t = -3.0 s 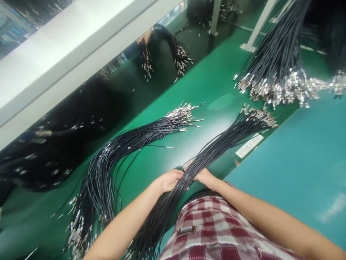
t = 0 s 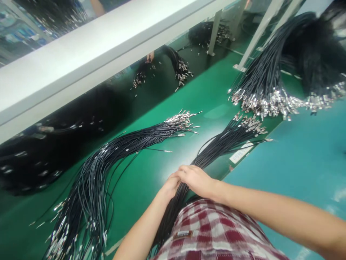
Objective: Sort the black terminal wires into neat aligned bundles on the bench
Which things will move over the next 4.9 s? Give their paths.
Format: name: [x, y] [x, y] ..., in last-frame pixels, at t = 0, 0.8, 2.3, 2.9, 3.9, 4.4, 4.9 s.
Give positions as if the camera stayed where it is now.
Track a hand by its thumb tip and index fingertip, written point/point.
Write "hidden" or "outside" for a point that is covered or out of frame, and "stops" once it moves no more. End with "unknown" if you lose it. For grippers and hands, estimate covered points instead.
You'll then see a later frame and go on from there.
small roll of clear tape: hidden hidden hidden [190, 178] hidden hidden [196, 186]
slim bundle of black terminal wires: [185, 184] [196, 182] [198, 180] [199, 179] [198, 183] [196, 182] [201, 182]
left hand: [188, 173]/[187, 175] [195, 177]/[200, 185] [196, 173]/[196, 181] [195, 184]/[193, 174] [196, 173]/[198, 182] [193, 180]/[192, 177] [198, 187]/[198, 180]
right hand: [184, 181]/[177, 179] [196, 187]/[198, 179] [202, 196]/[200, 187] [202, 176]/[200, 180] [202, 195]/[200, 192] [200, 191]/[196, 182] [200, 175]/[196, 182]

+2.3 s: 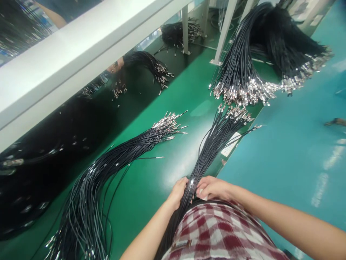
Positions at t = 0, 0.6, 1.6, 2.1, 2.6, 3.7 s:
small roll of clear tape: hidden [182, 183] hidden hidden [189, 191] hidden
slim bundle of black terminal wires: [192, 183] [191, 182] [193, 186] [191, 186] [195, 185] [189, 193]
left hand: [189, 176]/[191, 184] [189, 189]/[185, 179] [189, 176]/[193, 185] [188, 184]/[186, 181] [191, 192]/[190, 184] [197, 191]/[190, 192]
right hand: [198, 199]/[195, 190] [193, 180]/[194, 183] [197, 198]/[196, 195] [195, 195]/[190, 185] [192, 178]/[190, 185] [206, 182]/[205, 185]

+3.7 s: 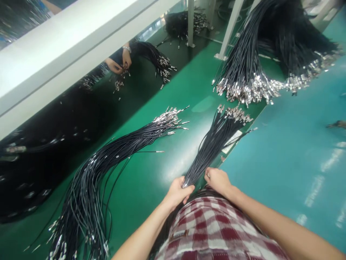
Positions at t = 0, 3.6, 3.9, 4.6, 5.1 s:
large loose bundle of black terminal wires: [102, 159] [102, 159] [66, 187] [74, 176] [98, 160]
left hand: [195, 182]/[189, 184] [155, 195]/[154, 192] [122, 214]/[98, 207] [89, 243]/[83, 233] [110, 172]/[111, 166]
right hand: [204, 176]/[204, 178] [206, 124]/[203, 126] [157, 145]/[147, 131] [169, 133]/[164, 128] [146, 145]/[143, 144]

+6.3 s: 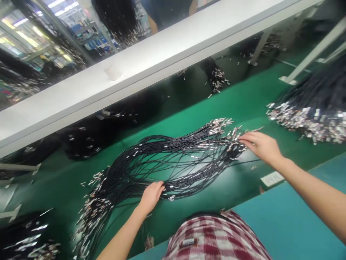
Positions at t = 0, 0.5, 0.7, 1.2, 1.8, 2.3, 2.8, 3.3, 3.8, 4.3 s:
large loose bundle of black terminal wires: [165, 168] [162, 162] [170, 159] [171, 159] [188, 154] [193, 152] [185, 155] [184, 152] [183, 154] [188, 151]
small aligned bunch of black terminal wires: hidden hidden hidden [239, 193] [246, 193] [271, 184] [263, 188] [258, 190] stops
left hand: [162, 188]/[163, 186] [187, 188]/[185, 185] [192, 195]/[194, 194] [210, 165]/[208, 158] [242, 160]/[245, 158] [266, 181]/[266, 184] [221, 184]/[219, 190] [248, 183]/[250, 184] [233, 158]/[233, 158] [237, 158]/[238, 160]
right hand: [241, 142]/[238, 140] [230, 168]/[231, 169] [223, 160]/[224, 164] [251, 171]/[251, 174] [257, 169]/[255, 172] [290, 167]/[278, 168] [286, 165]/[284, 169] [276, 167]/[269, 164] [280, 160]/[271, 171] [267, 159]/[258, 162]

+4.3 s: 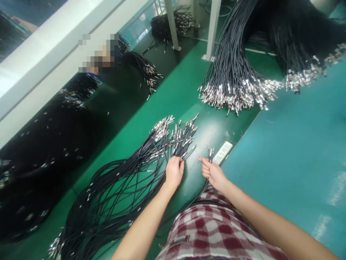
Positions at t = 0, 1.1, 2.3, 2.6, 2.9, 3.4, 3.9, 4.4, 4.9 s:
left hand: [183, 161]/[184, 163] [200, 160]/[200, 161] [191, 182]/[192, 186] [191, 189]/[191, 193] [185, 165]/[186, 167] [175, 158]/[177, 158] [207, 157]/[207, 160] [182, 157]/[182, 159] [181, 158]/[181, 155]
right hand: [200, 157]/[199, 160] [192, 169]/[191, 166] [204, 154]/[201, 157] [206, 158]/[206, 164] [201, 157]/[199, 161] [206, 157]/[206, 165] [196, 165]/[200, 171] [201, 158]/[199, 160] [205, 157]/[206, 167]

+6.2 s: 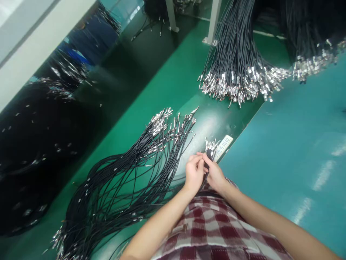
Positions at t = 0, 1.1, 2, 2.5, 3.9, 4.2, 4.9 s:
left hand: [202, 160]/[206, 158] [178, 153]/[180, 153] [178, 153]/[180, 151] [190, 174]/[190, 173] [176, 152]/[177, 154] [177, 154]/[177, 151] [188, 175]/[188, 174]
right hand: [203, 153]/[199, 157] [207, 151]/[206, 159] [202, 152]/[203, 160] [202, 150]/[199, 153] [202, 152]/[201, 158] [203, 152]/[201, 159] [202, 151]/[196, 151]

